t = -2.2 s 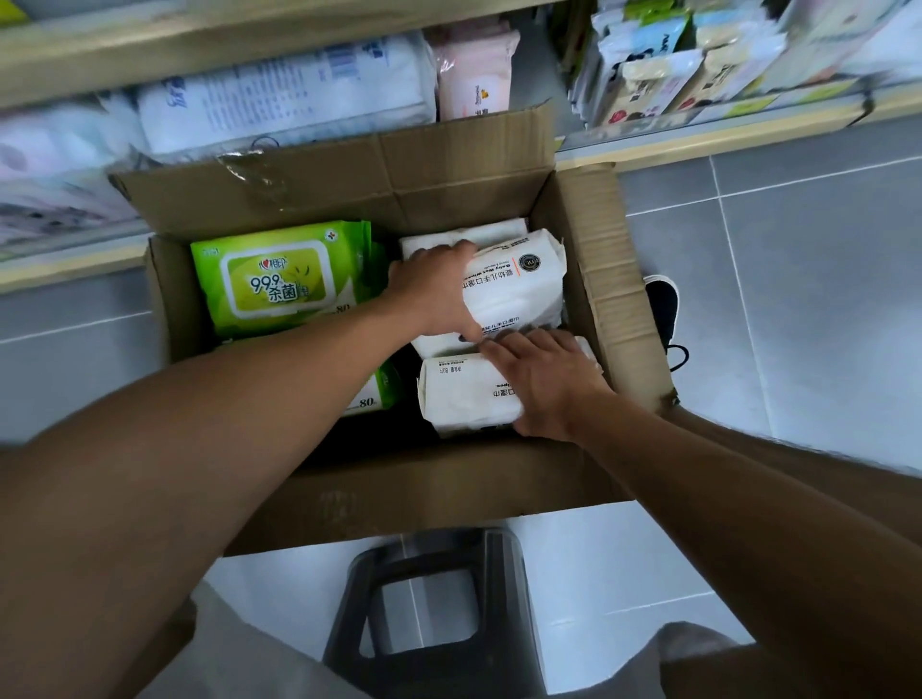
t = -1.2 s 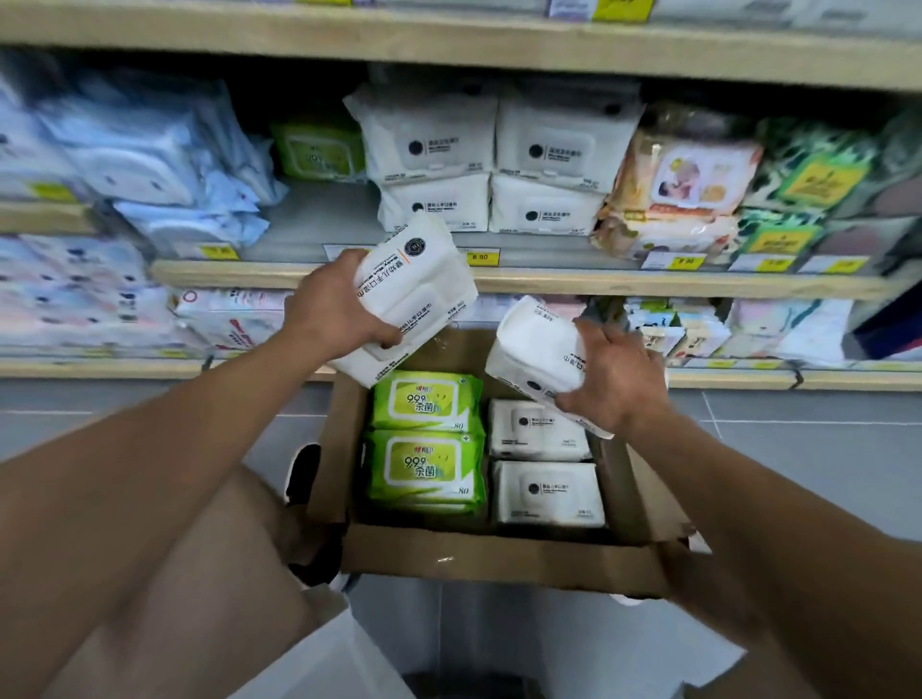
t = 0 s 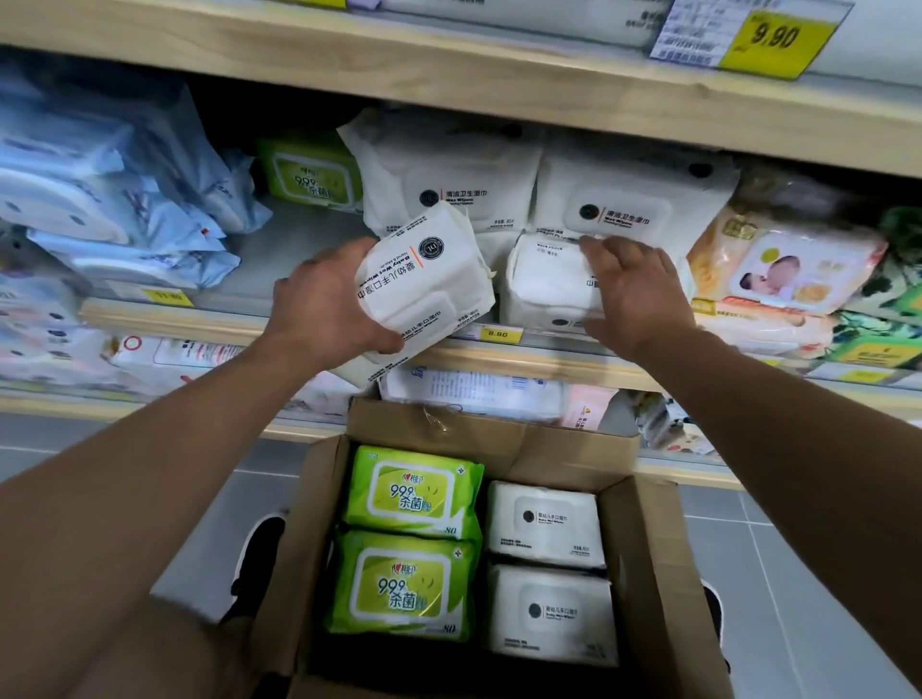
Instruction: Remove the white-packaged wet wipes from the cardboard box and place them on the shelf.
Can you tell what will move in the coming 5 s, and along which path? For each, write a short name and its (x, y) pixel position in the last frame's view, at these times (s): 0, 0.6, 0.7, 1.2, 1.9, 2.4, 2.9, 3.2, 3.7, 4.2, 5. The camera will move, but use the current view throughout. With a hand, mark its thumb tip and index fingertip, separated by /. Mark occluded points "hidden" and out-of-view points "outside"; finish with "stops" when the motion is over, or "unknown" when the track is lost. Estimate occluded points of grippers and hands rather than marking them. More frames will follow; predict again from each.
white wet wipes pack: (408, 293) (417, 295) (421, 286) (432, 252) (428, 270) (437, 292) stops
white wet wipes pack: (591, 285) (591, 286) (593, 285) (597, 287) (595, 286) (589, 309) stops
white wet wipes pack: (553, 615) (553, 615) (553, 615) (553, 615) (553, 615) (553, 615) (553, 615) (553, 615) (555, 611) (554, 632) (552, 640)
white wet wipes pack: (545, 526) (545, 526) (545, 526) (545, 526) (545, 526) (545, 526) (545, 526) (545, 526) (545, 526) (545, 526) (549, 557)
left hand: (404, 346)/(382, 255) (416, 351)/(390, 254) (417, 346)/(394, 243) (429, 294)/(444, 203) (413, 303)/(436, 241) (486, 355)/(478, 294) (546, 559)/(554, 488) (547, 612)/(555, 548) (530, 619)/(528, 572) (529, 642)/(533, 616) (543, 575)/(537, 521)
right hand: (587, 320)/(589, 236) (610, 317)/(584, 247) (600, 318)/(585, 243) (562, 325)/(573, 248) (550, 332)/(564, 256) (546, 392)/(565, 310) (590, 593)/(604, 511) (580, 635)/(590, 557) (566, 643)/(573, 580) (560, 678)/(547, 586) (562, 685)/(554, 605)

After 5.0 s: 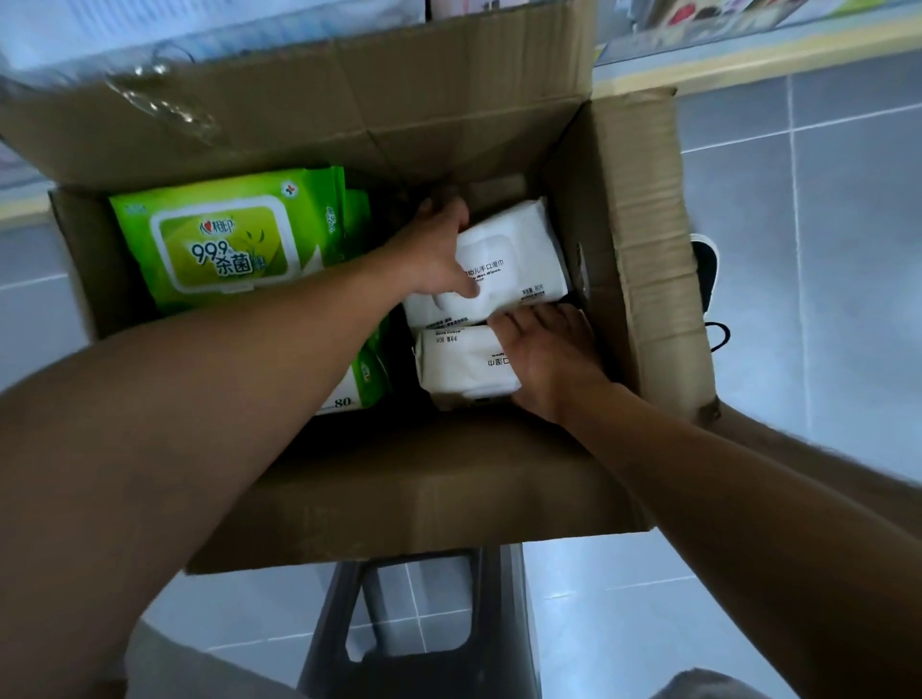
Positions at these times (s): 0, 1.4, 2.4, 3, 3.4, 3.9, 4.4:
white wet wipes pack: (483, 268) outside hidden hidden hidden hidden hidden
right hand: (511, 396)/(496, 322) (478, 465)/(425, 313) unknown

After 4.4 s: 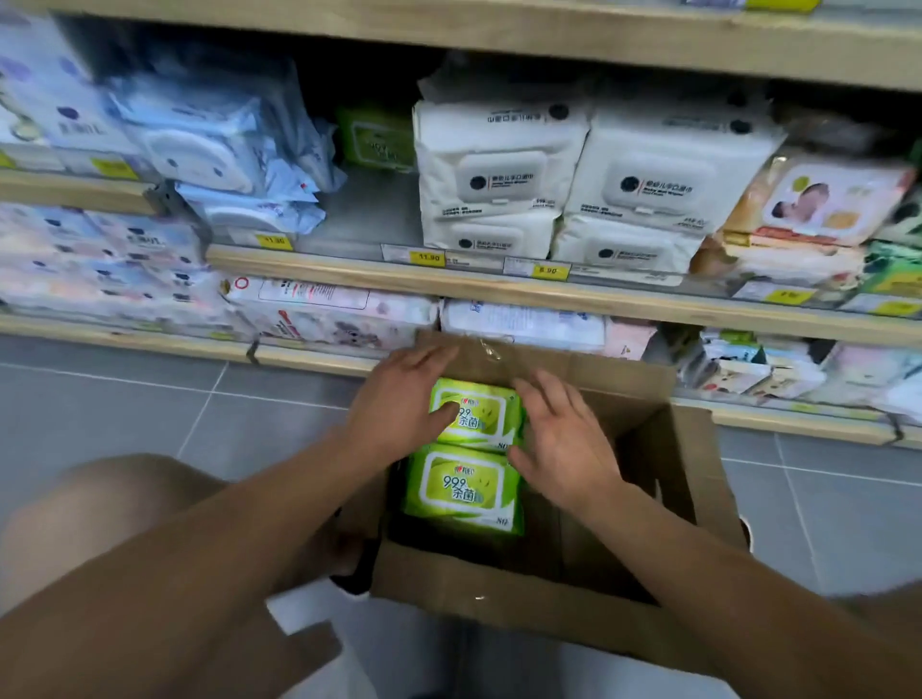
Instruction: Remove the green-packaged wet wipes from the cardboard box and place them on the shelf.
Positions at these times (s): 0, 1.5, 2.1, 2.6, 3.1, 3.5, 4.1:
green wet wipes pack: (465, 487) (475, 497) (361, 371) (347, 386) (321, 372) (234, 310) (200, 249)
green wet wipes pack: (473, 415) (473, 415) (465, 411) (468, 431) (460, 421) (395, 304) (335, 180)
left hand: (455, 408)/(451, 349) (444, 536)/(462, 449) (364, 407)/(325, 368) (351, 418)/(310, 385) (325, 407)/(280, 367) (239, 351)/(178, 301) (215, 288)/(140, 251)
right hand: (506, 444)/(516, 375) (506, 538)/(495, 462) (461, 423)/(468, 376) (450, 462)/(454, 412) (441, 455)/(457, 382) (375, 345)/(399, 257) (328, 225)/(303, 129)

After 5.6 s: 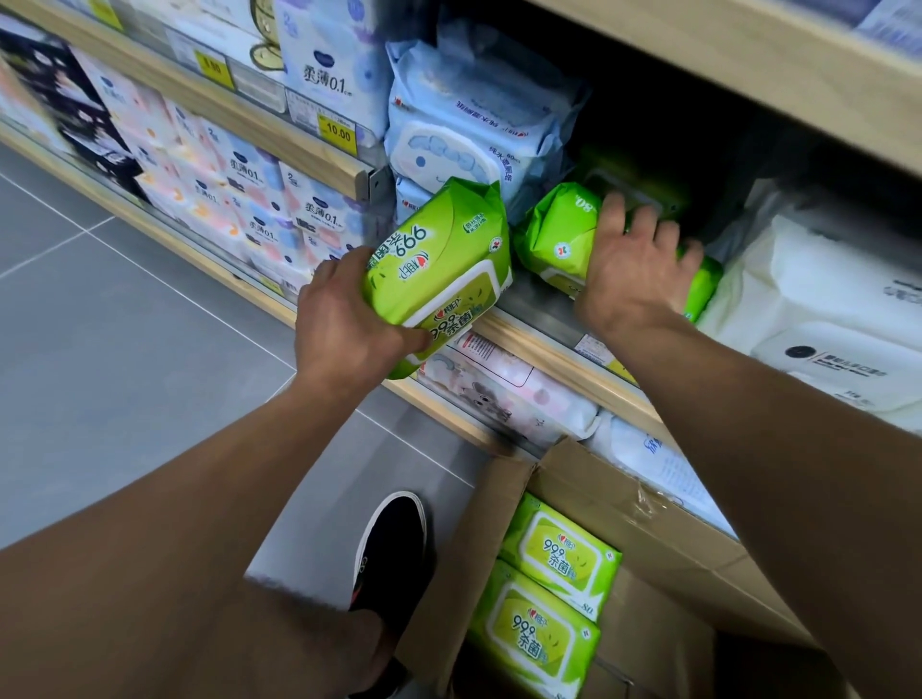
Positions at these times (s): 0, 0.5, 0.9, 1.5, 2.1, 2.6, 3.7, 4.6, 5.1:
green wet wipes pack: (436, 274) (437, 273) (454, 276) (627, 246) (676, 201) (658, 197) stops
green wet wipes pack: (612, 252) (621, 248) (613, 253) (612, 268) (611, 284) stops
green wet wipes pack: (534, 631) (534, 631) (534, 631) (534, 631) (534, 631) (534, 631) (534, 631) (546, 644) outside
left hand: (433, 332)/(377, 250) (433, 335)/(380, 249) (446, 343)/(399, 250) (573, 316)/(572, 171) (616, 245)/(651, 132) (626, 226)/(710, 163) (616, 533)/(624, 449) (521, 658)/(540, 580) (553, 692)/(575, 650)
right hand: (597, 296)/(621, 194) (595, 290)/(620, 198) (582, 303)/(594, 217) (749, 364)/(814, 246) (735, 350)/(822, 248) (728, 346)/(818, 248) (649, 587)/(704, 497) outside/(604, 631) outside/(597, 644)

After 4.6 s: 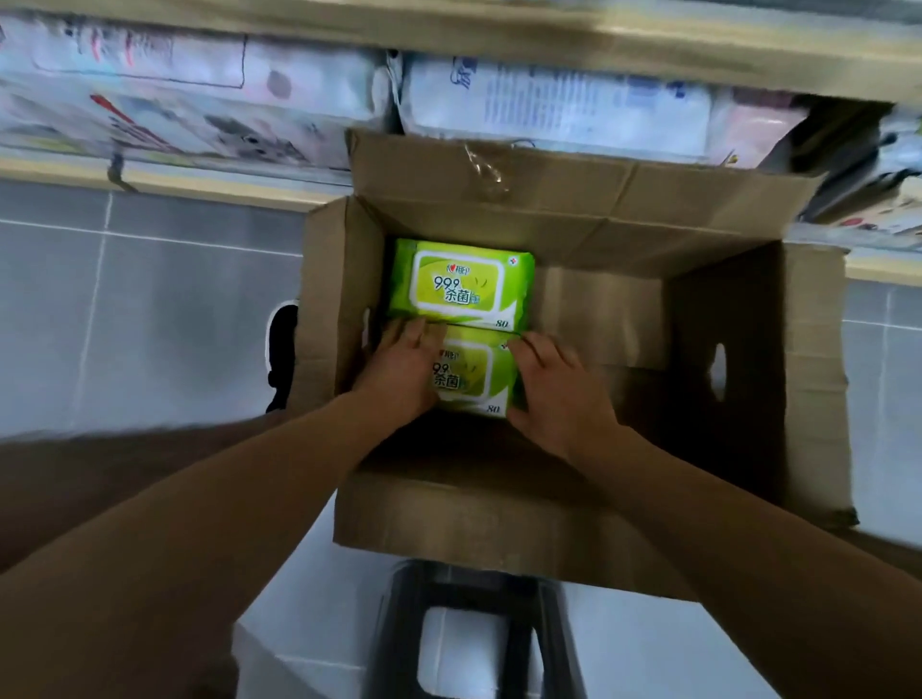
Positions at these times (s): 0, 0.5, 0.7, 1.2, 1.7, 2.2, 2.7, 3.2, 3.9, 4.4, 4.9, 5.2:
green wet wipes pack: (461, 373) (494, 410) (496, 413) (543, 381) (586, 398) (591, 385) (580, 312) (263, 49) outside outside outside outside
green wet wipes pack: (461, 285) (461, 285) (461, 285) (467, 286) (457, 324) (463, 321) (296, 220) outside outside outside outside outside
left hand: (438, 394)/(438, 320) (476, 408)/(493, 366) (469, 421)/(484, 383) (463, 301)/(469, 241) (480, 352)/(478, 290) (488, 370)/(482, 279) (335, 313)/(285, 82) outside outside outside outside outside
right hand: (505, 411)/(511, 337) (509, 429)/(518, 350) (496, 445)/(510, 369) (544, 415)/(547, 334) (594, 446)/(594, 364) (584, 423)/(582, 338) (566, 389)/(590, 243) (250, 169)/outside outside outside outside outside

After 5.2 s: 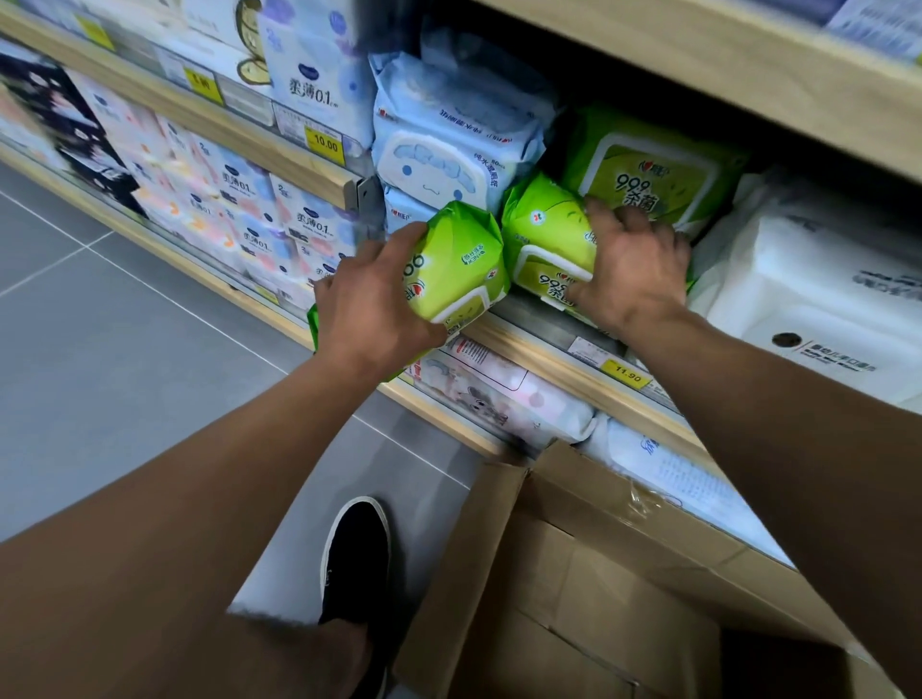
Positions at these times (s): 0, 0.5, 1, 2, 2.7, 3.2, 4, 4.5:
green wet wipes pack: (591, 248) (584, 275) (562, 302) stops
green wet wipes pack: (415, 285) (423, 288) (608, 230) (613, 227) (604, 210) (632, 203) stops
left hand: (449, 330)/(421, 224) (453, 342)/(437, 225) (582, 293)/(681, 167) (589, 256)/(630, 144) (568, 219)/(594, 137) (513, 325)/(546, 250) (543, 297)/(568, 197) (518, 359)/(543, 275)
right hand: (569, 286)/(593, 197) (565, 323)/(586, 241) (741, 348)/(791, 253) (681, 308)/(720, 201) (665, 260)/(661, 168) (611, 346)/(589, 278) (611, 336)/(608, 252) (608, 335)/(594, 249)

